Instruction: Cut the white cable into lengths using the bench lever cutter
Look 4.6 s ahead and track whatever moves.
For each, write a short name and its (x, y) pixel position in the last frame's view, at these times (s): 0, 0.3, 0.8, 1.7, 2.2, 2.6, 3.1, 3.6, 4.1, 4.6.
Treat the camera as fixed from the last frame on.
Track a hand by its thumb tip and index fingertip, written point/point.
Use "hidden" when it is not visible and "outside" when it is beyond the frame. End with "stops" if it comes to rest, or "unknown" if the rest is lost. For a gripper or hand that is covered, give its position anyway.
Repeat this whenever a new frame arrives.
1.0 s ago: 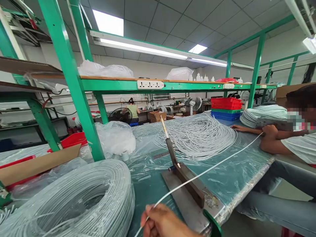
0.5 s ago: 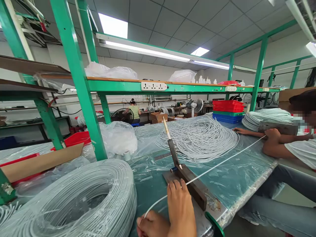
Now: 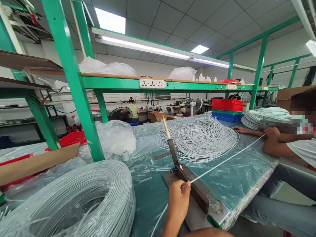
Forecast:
white cable strand: (194, 180) (193, 184) (190, 181) (192, 183) (193, 181) (193, 182) (192, 182) (191, 181) (191, 181) (175, 174)
bench cutter lever with blade: (169, 140) (169, 140) (170, 139) (217, 166) (217, 165) (220, 175) (219, 180) (220, 180) (220, 185) (216, 176)
left hand: (189, 180)/(191, 193) (188, 184)/(188, 199) (186, 179)/(185, 194) (187, 186)/(191, 192) (189, 180)/(189, 189) (192, 179)/(187, 189) (190, 181)/(188, 189) (192, 180)/(186, 189) (192, 179)/(185, 189) (175, 173)/(177, 181)
right hand: (163, 226)/(162, 236) (181, 135)/(179, 141) (166, 120)/(165, 129) (216, 160)/(208, 158) (215, 161)/(208, 159) (221, 175)/(218, 177) (225, 185)/(229, 189) (225, 190)/(220, 187) (234, 207)/(223, 197) (227, 178)/(215, 174)

